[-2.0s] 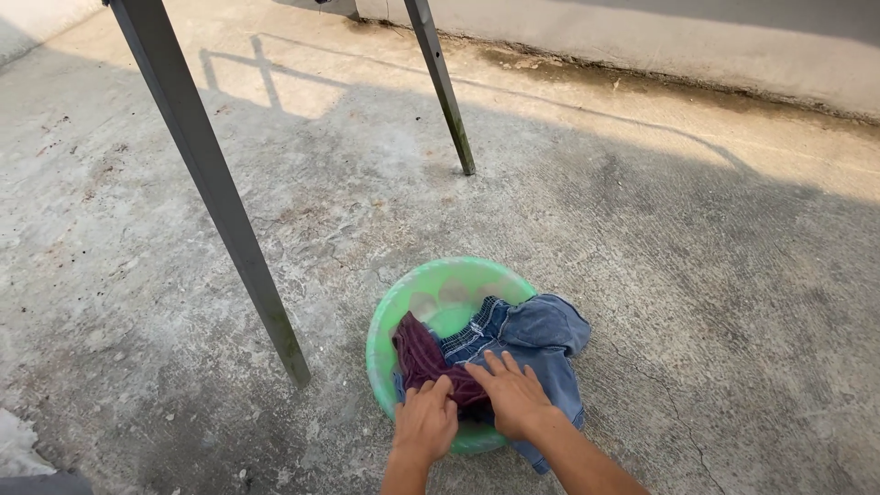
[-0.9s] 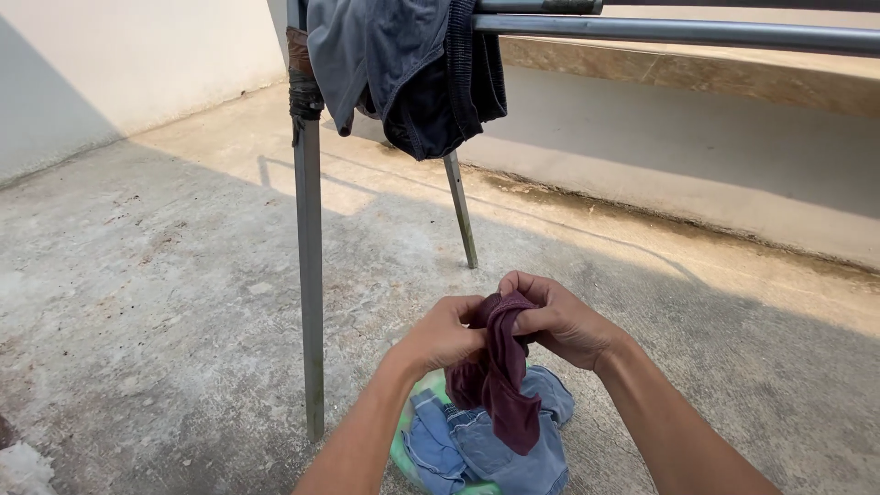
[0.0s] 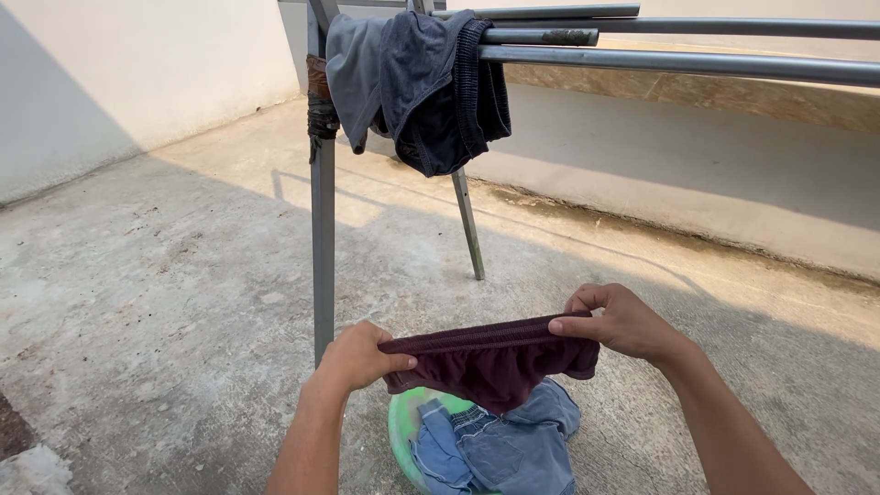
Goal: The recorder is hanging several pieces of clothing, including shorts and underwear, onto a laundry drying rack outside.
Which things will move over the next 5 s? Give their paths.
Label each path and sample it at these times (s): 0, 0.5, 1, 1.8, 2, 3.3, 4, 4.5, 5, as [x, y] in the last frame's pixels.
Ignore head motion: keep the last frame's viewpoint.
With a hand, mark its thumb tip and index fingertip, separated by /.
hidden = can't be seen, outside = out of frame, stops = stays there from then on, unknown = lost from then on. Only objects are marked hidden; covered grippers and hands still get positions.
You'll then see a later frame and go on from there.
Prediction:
maroon underwear: [492, 364] [480, 384] [348, 406] [436, 365] [441, 351] [491, 346] [502, 75] outside [490, 97]
left hand: [413, 368]/[395, 364] [399, 351]/[396, 351] [393, 343]/[384, 359] [360, 284]/[358, 295] [362, 289]/[359, 303] [416, 329]/[414, 304] outside/[361, 5] outside [524, 152]/[508, 142]
right hand: [554, 328]/[575, 333] [553, 355]/[556, 351] [532, 368]/[537, 357] [502, 389]/[505, 383] [502, 350]/[509, 363] [558, 311]/[553, 296] outside outside [579, 92]/[584, 82]

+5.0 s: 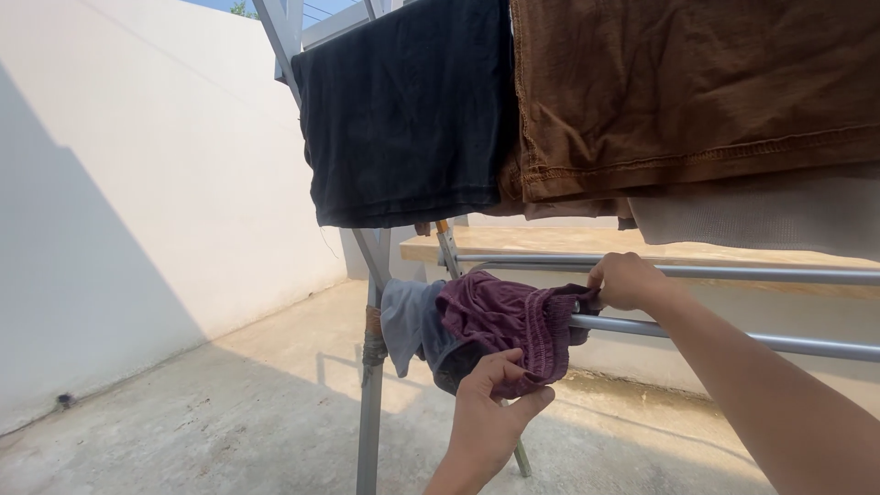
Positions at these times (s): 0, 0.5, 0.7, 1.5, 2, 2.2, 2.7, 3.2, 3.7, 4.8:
maroon underwear: [512, 325] [524, 333] [521, 342] [527, 354] [535, 344] [535, 343] [518, 347] [499, 333] [513, 341] [530, 338]
left hand: [546, 393]/[531, 380] [489, 327]/[486, 349] [490, 304]/[496, 324] [521, 292]/[535, 294] [513, 309]/[500, 304] [507, 314]/[505, 342] [486, 309]/[491, 321] [468, 292]/[467, 279] [488, 302]/[478, 280] [516, 321]/[511, 307]
right hand: [589, 308]/[592, 296] [560, 341]/[524, 301] [537, 318]/[522, 297] [536, 333]/[519, 314] [557, 295]/[535, 298] [545, 292]/[539, 304] [544, 293]/[532, 294] [545, 300]/[530, 298] [551, 308]/[530, 297] [559, 361]/[575, 351]

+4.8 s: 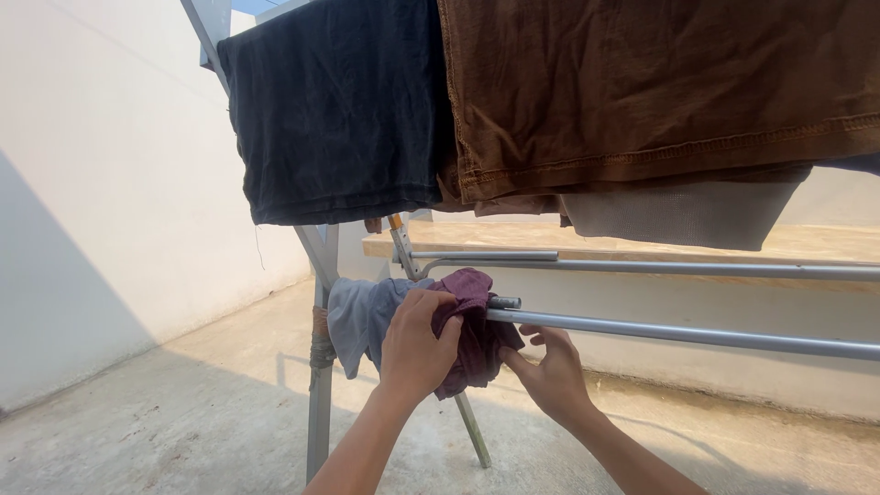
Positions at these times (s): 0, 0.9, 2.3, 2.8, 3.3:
maroon underwear: [470, 330] [478, 326] [457, 328] stops
left hand: [453, 314]/[449, 300] [469, 333]/[477, 276] [454, 384]/[456, 382] [453, 385]/[459, 377] [458, 379]/[462, 370]
right hand: [501, 353]/[518, 342] [473, 413]/[476, 401] [484, 395]/[474, 387] [472, 393]/[502, 334] [470, 371]/[472, 366]

